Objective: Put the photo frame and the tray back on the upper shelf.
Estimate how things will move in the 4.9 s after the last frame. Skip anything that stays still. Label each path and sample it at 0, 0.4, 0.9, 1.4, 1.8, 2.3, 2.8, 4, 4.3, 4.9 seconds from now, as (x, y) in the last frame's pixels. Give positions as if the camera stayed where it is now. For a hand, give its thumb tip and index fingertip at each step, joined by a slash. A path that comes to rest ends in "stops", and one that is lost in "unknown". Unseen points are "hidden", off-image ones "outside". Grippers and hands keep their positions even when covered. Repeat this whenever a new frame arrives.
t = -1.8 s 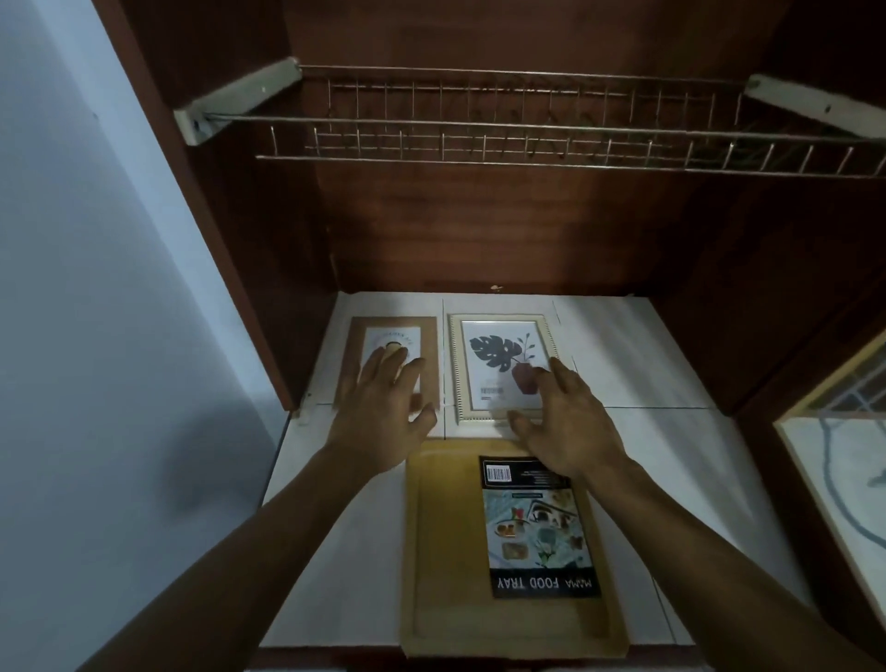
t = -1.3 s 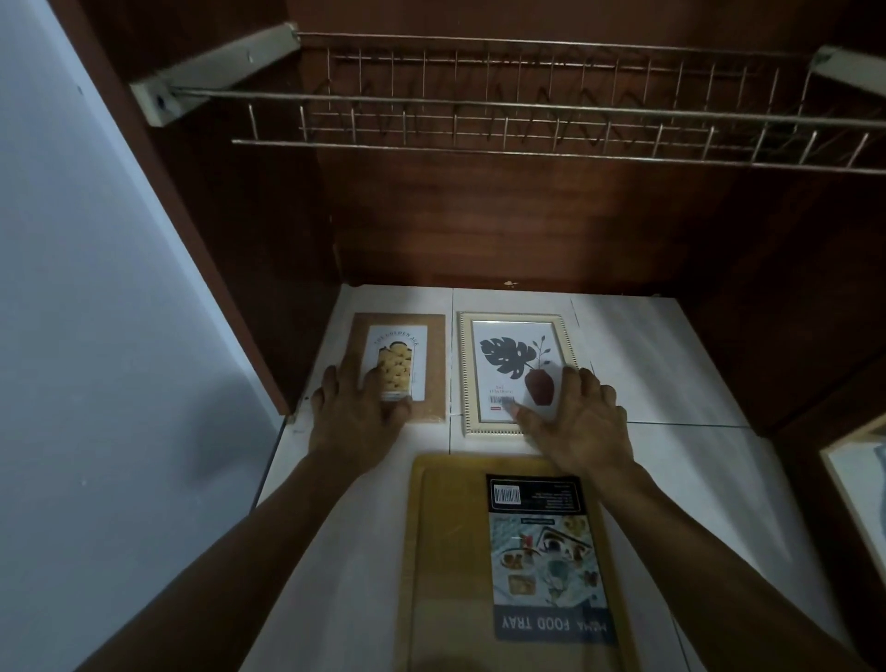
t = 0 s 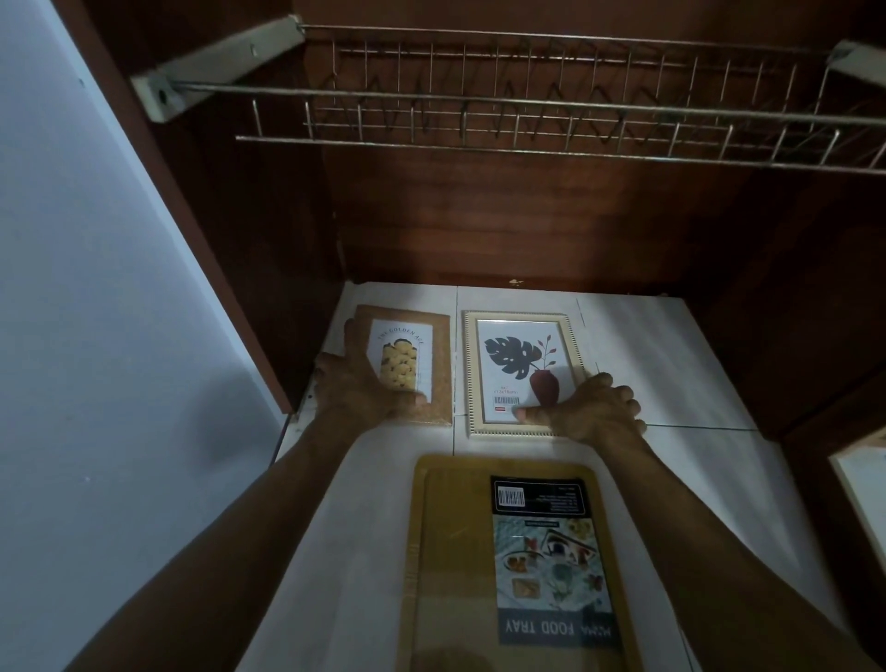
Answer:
brown wooden photo frame: (400, 362) (398, 363) (397, 362) (397, 362) (400, 358) (400, 356) (400, 357) (402, 341) (401, 349) (384, 412)
cream photo frame with leaf print: (526, 371) (525, 371) (525, 371) (522, 371) (526, 371) (527, 367) (529, 365) (572, 351) (583, 362) (597, 415)
left hand: (422, 394)/(350, 317) (425, 398)/(358, 316) (425, 399)/(359, 318) (424, 400)/(359, 318) (426, 396)/(362, 317) (400, 381)/(364, 352) (399, 376)/(361, 339) (375, 354)/(356, 312) (370, 358)/(350, 315) (342, 422)/(344, 385)
right hand: (515, 415)/(598, 385) (517, 412)/(600, 390) (521, 408)/(597, 392) (508, 409)/(585, 396) (511, 411)/(595, 395) (537, 389)/(593, 383) (545, 384)/(571, 357) (629, 369)/(618, 355) (646, 382)/(636, 364) (681, 441)/(662, 418)

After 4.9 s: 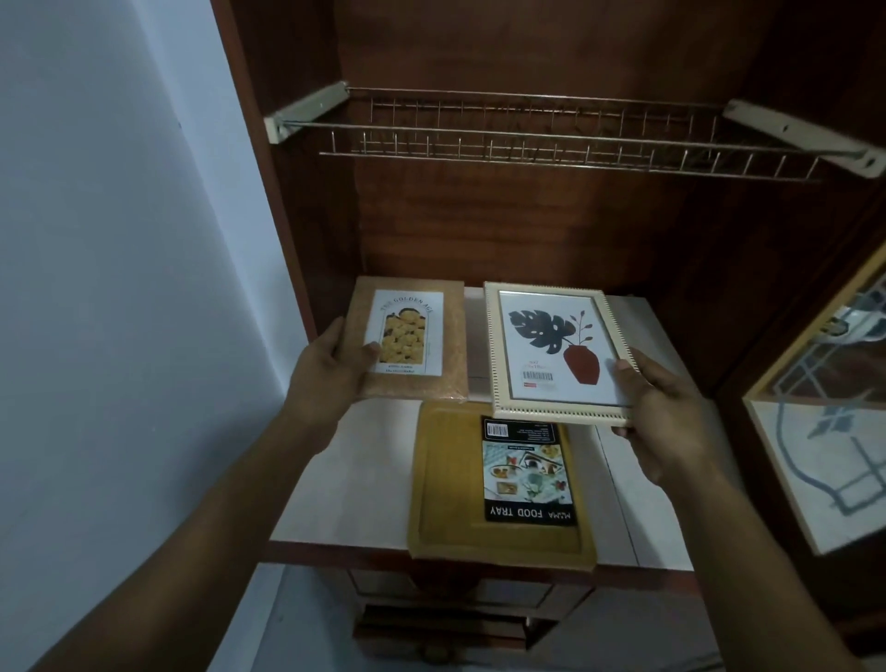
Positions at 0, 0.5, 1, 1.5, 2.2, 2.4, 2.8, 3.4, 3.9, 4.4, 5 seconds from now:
brown wooden photo frame: (404, 335) (381, 373) (401, 450) (416, 568) outside outside outside outside outside outside outside
cream photo frame with leaf print: (556, 351) (570, 386) (629, 459) (720, 586) outside outside outside outside outside outside outside
left hand: (376, 341)/(376, 321) (340, 375)/(350, 355) (345, 461)/(353, 428) (343, 608)/(354, 546) outside outside unknown
right hand: (611, 359)/(600, 347) (632, 404)/(620, 391) (720, 482)/(704, 451) (853, 643)/(822, 586) outside outside outside outside outside outside outside

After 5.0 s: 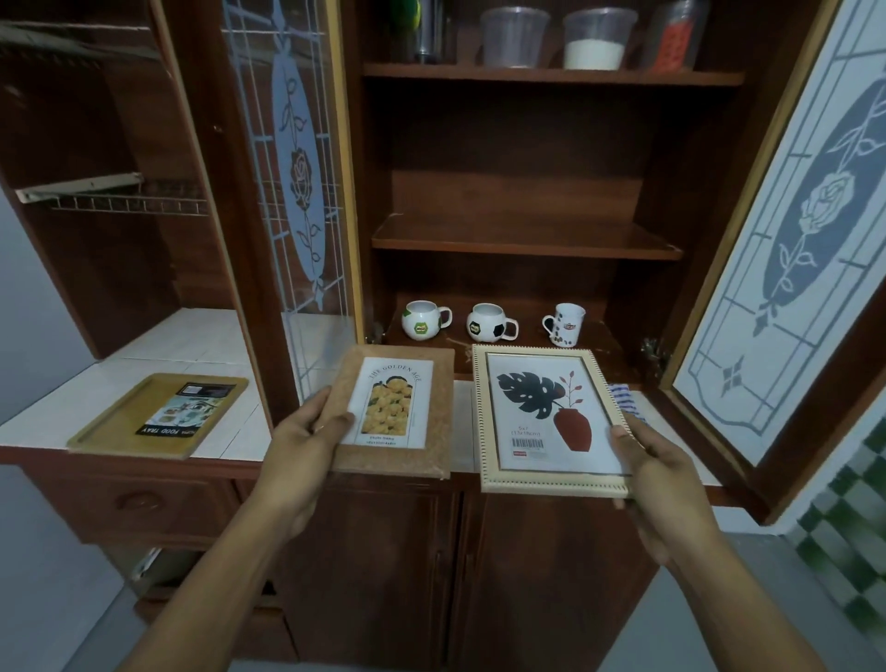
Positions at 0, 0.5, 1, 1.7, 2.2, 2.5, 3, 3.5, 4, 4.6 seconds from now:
brown wooden photo frame: (389, 406) (413, 348) (426, 284) (434, 204) (431, 211) (432, 216) stops
cream photo frame with leaf print: (548, 414) (543, 356) (535, 276) (527, 220) (520, 216) (515, 222) stops
left hand: (352, 413)/(353, 385) (383, 354)/(385, 332) (400, 282)/(391, 267) (415, 205)/(416, 198) (415, 209)/(415, 208) (416, 215)/(416, 212) (417, 214)/(413, 217) (409, 214)/(397, 210) stops
right hand: (612, 426)/(602, 409) (595, 360)/(587, 346) (582, 275)/(569, 264) (561, 216)/(552, 216) (549, 211)/(547, 213) (544, 215)/(545, 212) (546, 213)/(543, 226) (541, 223)/(553, 231) stops

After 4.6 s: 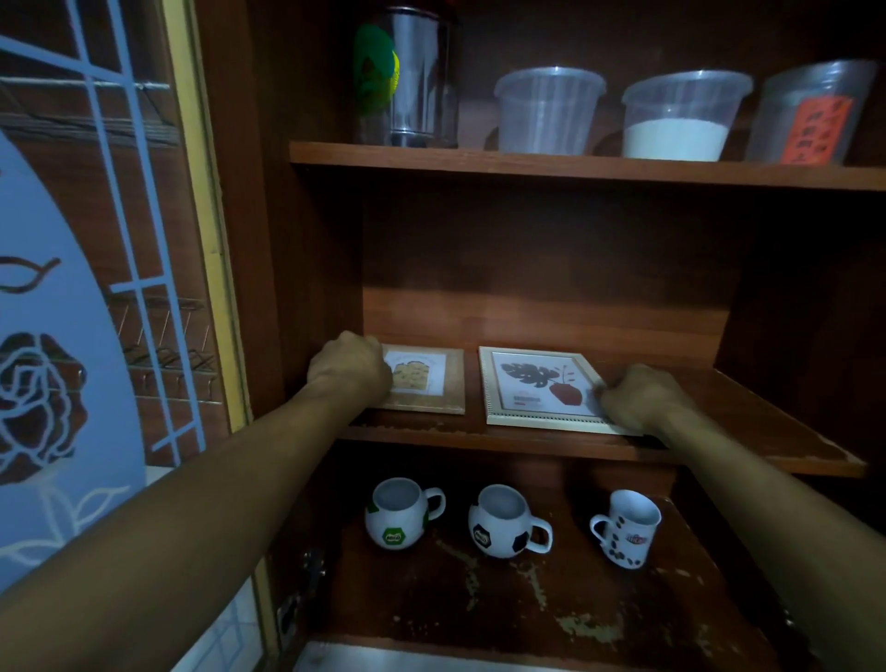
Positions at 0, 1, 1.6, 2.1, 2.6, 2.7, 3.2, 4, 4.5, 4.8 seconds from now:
left hand: (382, 361)/(365, 352) (508, 411)/(494, 343) (519, 512)/(506, 404) (529, 668)/(510, 515) outside outside unknown
right hand: (594, 384)/(616, 398) (559, 411)/(574, 335) (560, 530)/(576, 422) outside/(612, 535) outside outside unknown

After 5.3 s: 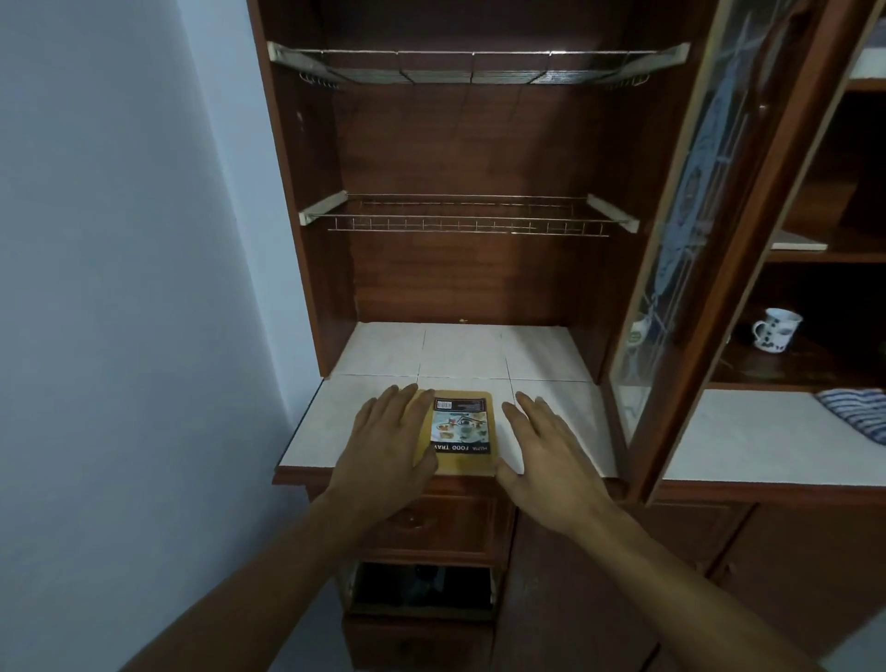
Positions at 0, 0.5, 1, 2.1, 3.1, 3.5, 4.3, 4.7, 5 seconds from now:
yellow food tray: (446, 430) (446, 430) (446, 430) (436, 429) (438, 404) (440, 399) (447, 415) (464, 440) (521, 475)
left hand: (436, 446)/(427, 393) (425, 437)/(414, 397) (409, 433)/(398, 396) (388, 422)/(384, 415) (384, 408)/(380, 404) (379, 399)/(379, 392) (374, 402)/(387, 394) (384, 432)/(399, 415) (431, 465)/(439, 445)
right hand: (491, 454)/(506, 393) (481, 441)/(494, 393) (483, 436)/(498, 406) (491, 434)/(493, 426) (493, 409)/(492, 394) (499, 404)/(498, 390) (515, 425)/(515, 407) (543, 453)/(537, 426) (606, 487)/(597, 454)

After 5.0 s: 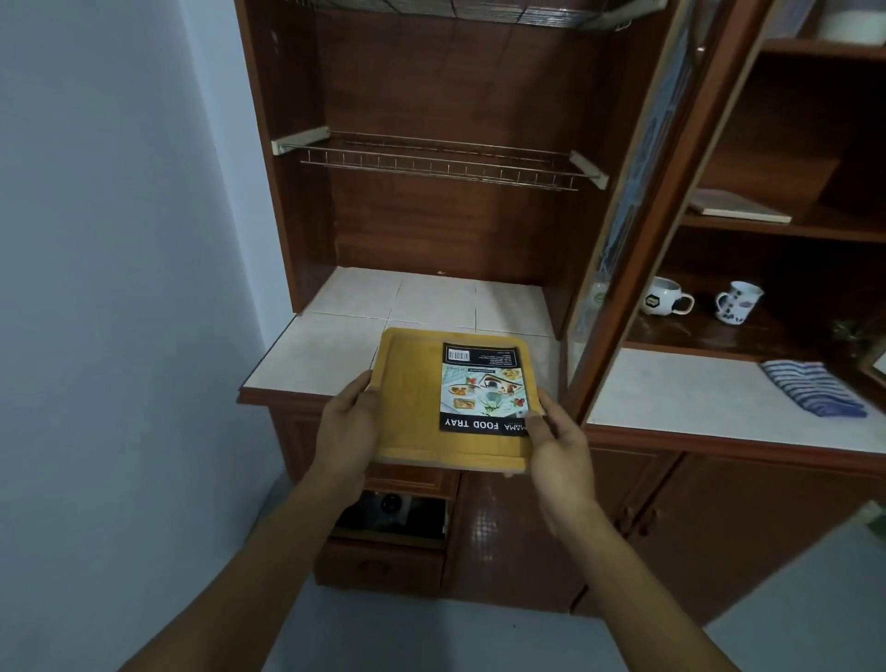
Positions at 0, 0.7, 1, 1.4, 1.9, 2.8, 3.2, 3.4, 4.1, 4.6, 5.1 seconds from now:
yellow food tray: (453, 396) (546, 454) (620, 471) (769, 491) (865, 465) outside outside outside outside (853, 207) (836, 197)
left hand: (369, 381)/(381, 366) (449, 433)/(456, 410) (521, 450)/(533, 430) (670, 473)/(659, 449) (753, 433)/(729, 411) (853, 370)/(833, 355) (827, 326)/(811, 315) (825, 306)/(818, 298) (822, 222)/(823, 218) (798, 201)/(806, 196) (802, 197)/(818, 193)
right hand: (528, 412)/(526, 384) (643, 475)/(634, 439) (719, 493)/(714, 453) (879, 508)/(852, 465) outside outside outside outside outside outside outside/(879, 199)

